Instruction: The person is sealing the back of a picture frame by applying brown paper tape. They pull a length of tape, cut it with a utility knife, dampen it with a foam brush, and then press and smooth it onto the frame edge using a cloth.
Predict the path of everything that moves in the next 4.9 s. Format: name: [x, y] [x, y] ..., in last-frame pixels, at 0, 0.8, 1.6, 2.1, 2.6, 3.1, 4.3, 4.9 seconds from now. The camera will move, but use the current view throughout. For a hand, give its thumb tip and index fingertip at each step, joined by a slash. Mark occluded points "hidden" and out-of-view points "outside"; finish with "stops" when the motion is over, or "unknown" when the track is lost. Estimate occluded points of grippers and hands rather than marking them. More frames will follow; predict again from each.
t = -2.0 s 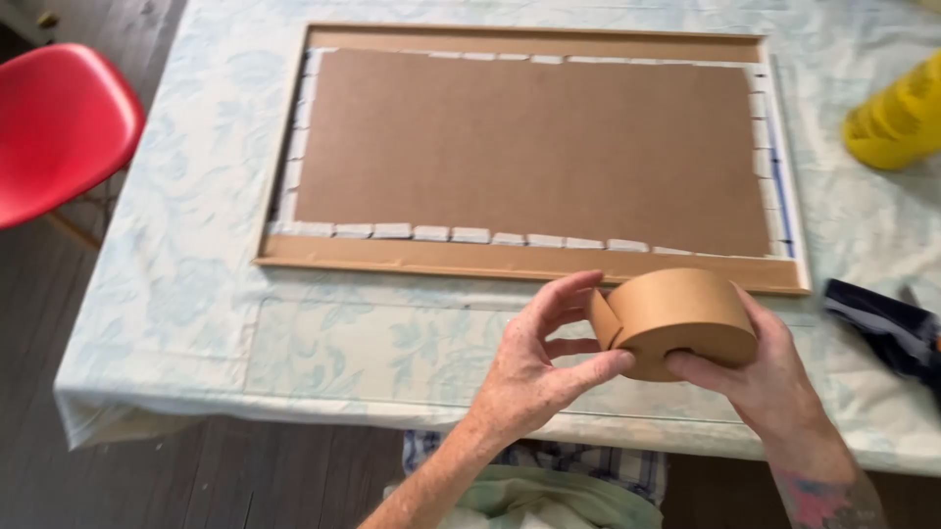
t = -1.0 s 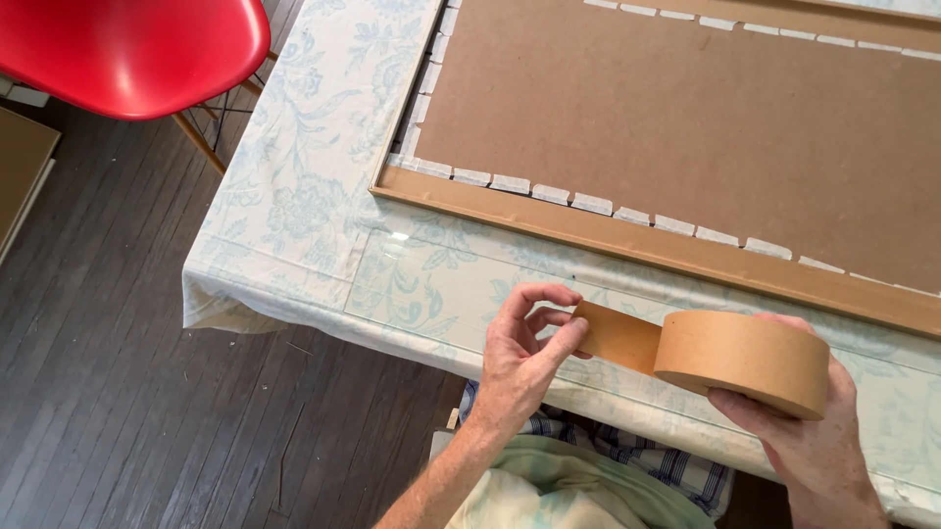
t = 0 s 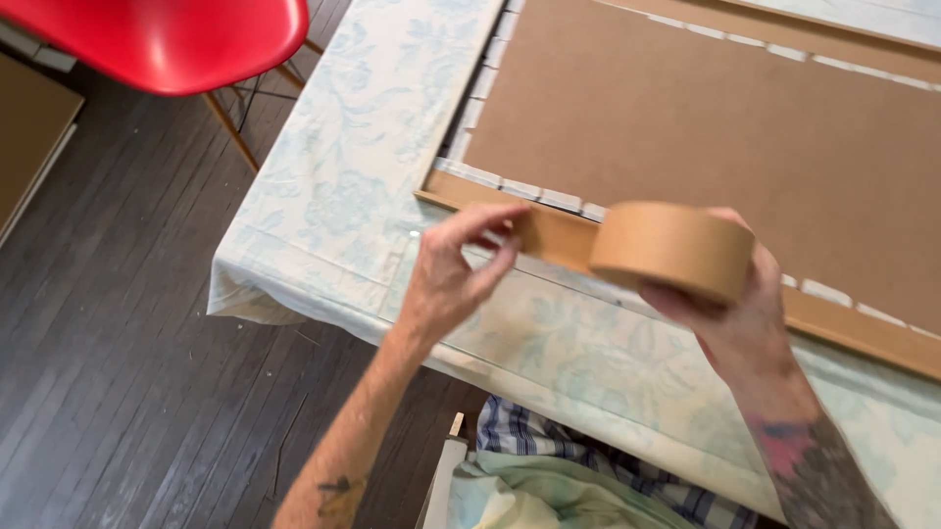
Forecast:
roll of brown paper tape: [672, 251] [534, 183] [534, 186] [540, 184] [533, 177] [527, 177] [528, 184] [526, 185]
left hand: [513, 243]/[524, 206] [440, 173]/[441, 176] [437, 180]/[430, 183] [437, 174]/[427, 183] [438, 173]/[439, 176] [436, 174]/[439, 171] [444, 191]/[446, 186] [434, 182]/[436, 182]
right hand: [644, 297]/[693, 226] [518, 222]/[543, 165] [517, 228]/[542, 174] [525, 225]/[550, 176] [517, 218]/[540, 171] [514, 222]/[539, 171] [510, 234]/[537, 170] [512, 225]/[534, 172]

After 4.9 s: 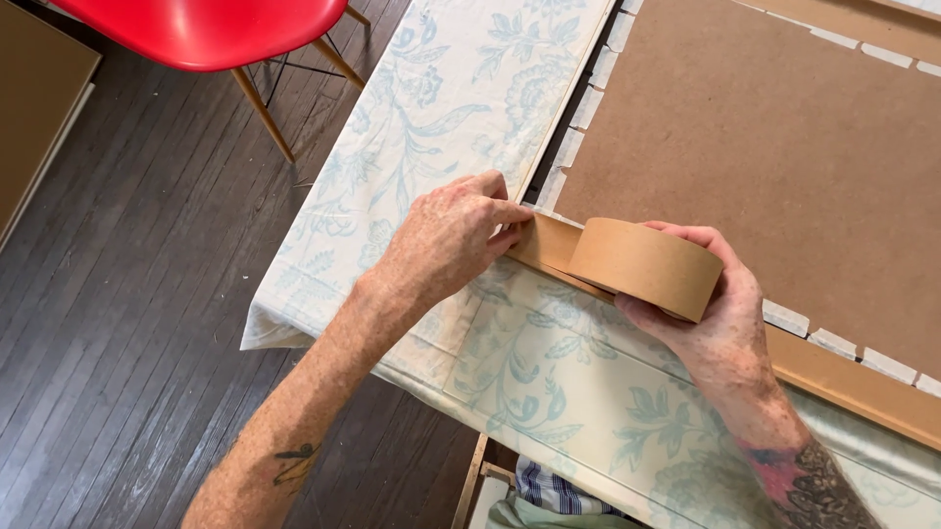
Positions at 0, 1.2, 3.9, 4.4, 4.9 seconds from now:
roll of brown paper tape: [645, 267] [655, 272] outside stops
right hand: [615, 305]/[650, 242] [628, 310]/[661, 254] outside outside unknown

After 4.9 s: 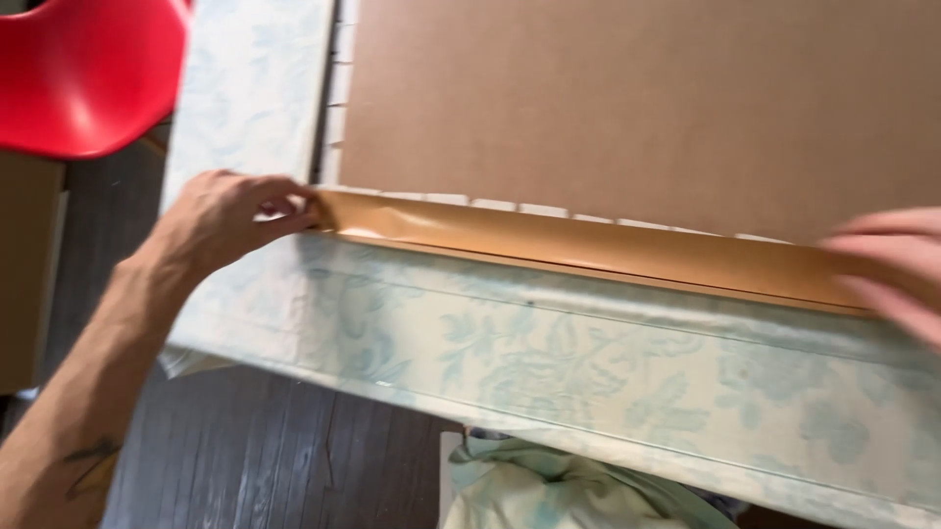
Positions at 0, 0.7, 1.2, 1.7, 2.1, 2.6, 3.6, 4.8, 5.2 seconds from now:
left hand: [313, 221]/[317, 202] [313, 222]/[312, 205] [303, 208]/[297, 190] [300, 205]/[315, 201] [849, 311]/[880, 286] [908, 288]/outside [923, 290]/outside [922, 289]/outside [929, 293]/outside

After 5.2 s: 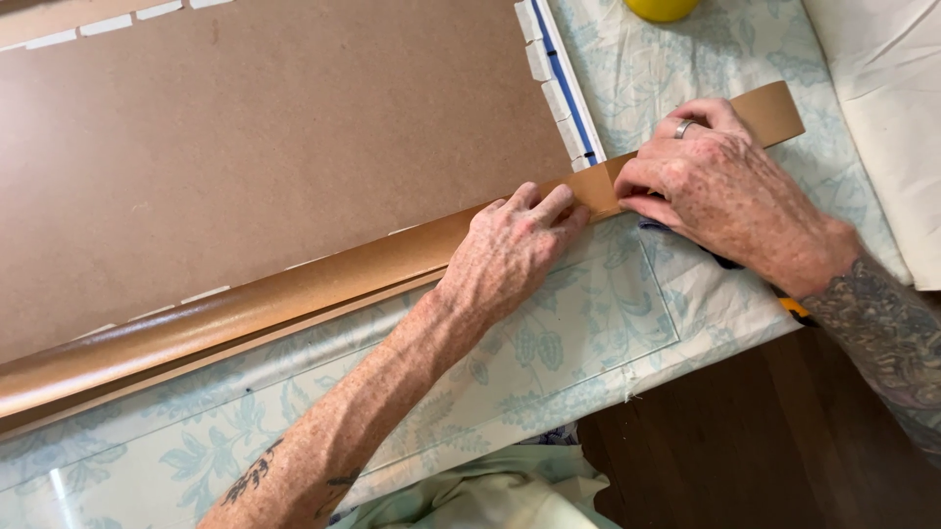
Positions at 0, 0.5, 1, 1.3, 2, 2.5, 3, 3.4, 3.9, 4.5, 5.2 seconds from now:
roll of brown paper tape: [765, 115] [765, 115] [765, 115] [765, 115] [733, 153] [826, 89] stops
left hand: [551, 225]/[573, 213] [550, 225]/[571, 215] [582, 218]/[578, 218] [610, 182]/[584, 183] [704, 293]/[680, 243] [744, 284]/[746, 217] [755, 237]/[747, 223] [754, 219]/[750, 207] [757, 235]/[757, 225] [754, 234]/[759, 230] [718, 222]/[736, 204]
right hand: [622, 200]/[629, 193] [604, 185]/[604, 171] [643, 195]/[643, 167] [772, 203]/[855, 156] [737, 155]/[752, 87] [777, 293]/[784, 251] [770, 243]/[769, 223] [767, 222]/[763, 212] [752, 233]/[760, 224] [775, 242]/[783, 234] [789, 252]/[792, 249]

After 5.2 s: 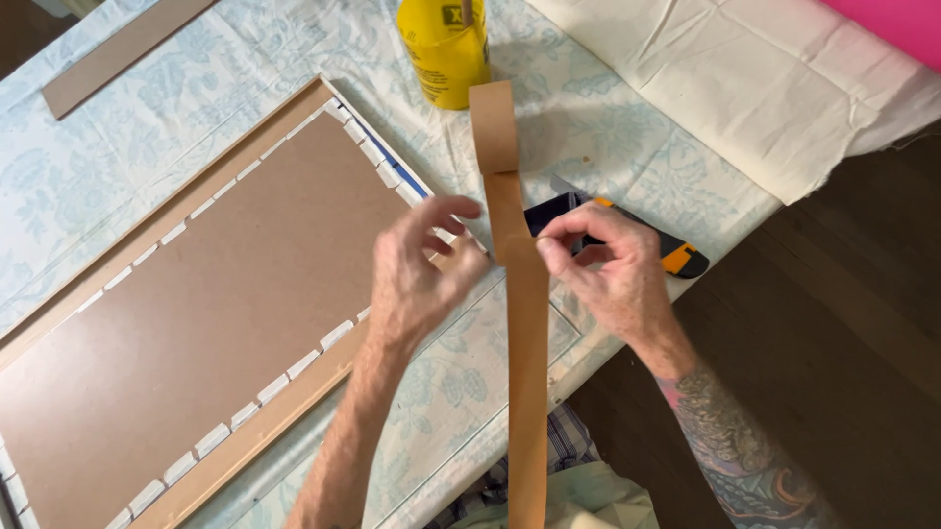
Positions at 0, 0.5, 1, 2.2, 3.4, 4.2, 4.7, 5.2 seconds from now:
roll of brown paper tape: [494, 126] [494, 126] [494, 126] [494, 126] [497, 121] [480, 132] [479, 174] [491, 172]
cut strip of brown paper tape: hidden hidden hidden hidden [499, 276] [485, 281] [372, 408] outside
black and orange utility knife: [662, 245] [631, 226] [671, 244] [625, 209] [619, 219] stops
left hand: [482, 240]/[484, 223] [495, 243]/[491, 225] [485, 229]/[486, 225] [529, 256]/[514, 227] [452, 88]/[457, 78] [371, 128]/[390, 107] [115, 384]/[135, 348] outside
right hand: [540, 239]/[544, 236] [611, 235]/[627, 195] [669, 262]/[649, 219] [640, 227]/[608, 184] [517, 130]/[473, 62] [493, 137]/[493, 90] [478, 163]/[526, 160] [409, 350]/[389, 328]

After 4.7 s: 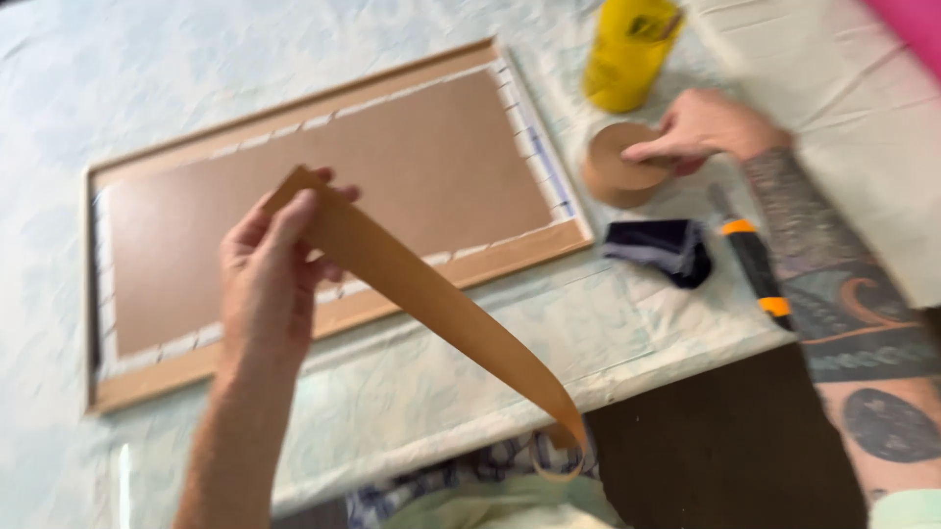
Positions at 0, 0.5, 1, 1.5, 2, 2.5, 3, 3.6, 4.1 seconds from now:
cut strip of brown paper tape: [463, 323] [311, 431] [157, 453] [304, 421] [391, 415] [429, 400] [448, 365] [475, 311] [475, 311]
left hand: [310, 196]/[324, 177] [75, 402]/[102, 372] outside outside [87, 451]/[65, 449] [47, 491]/[61, 473] [86, 520]/[52, 509] [588, 145]/[528, 60] [647, 84]/outside
right hand: [624, 154]/[667, 168] [514, 286]/[505, 261] [338, 475]/[328, 493] [548, 400]/[543, 405] [599, 339]/[591, 332] [619, 336]/[613, 319] unknown

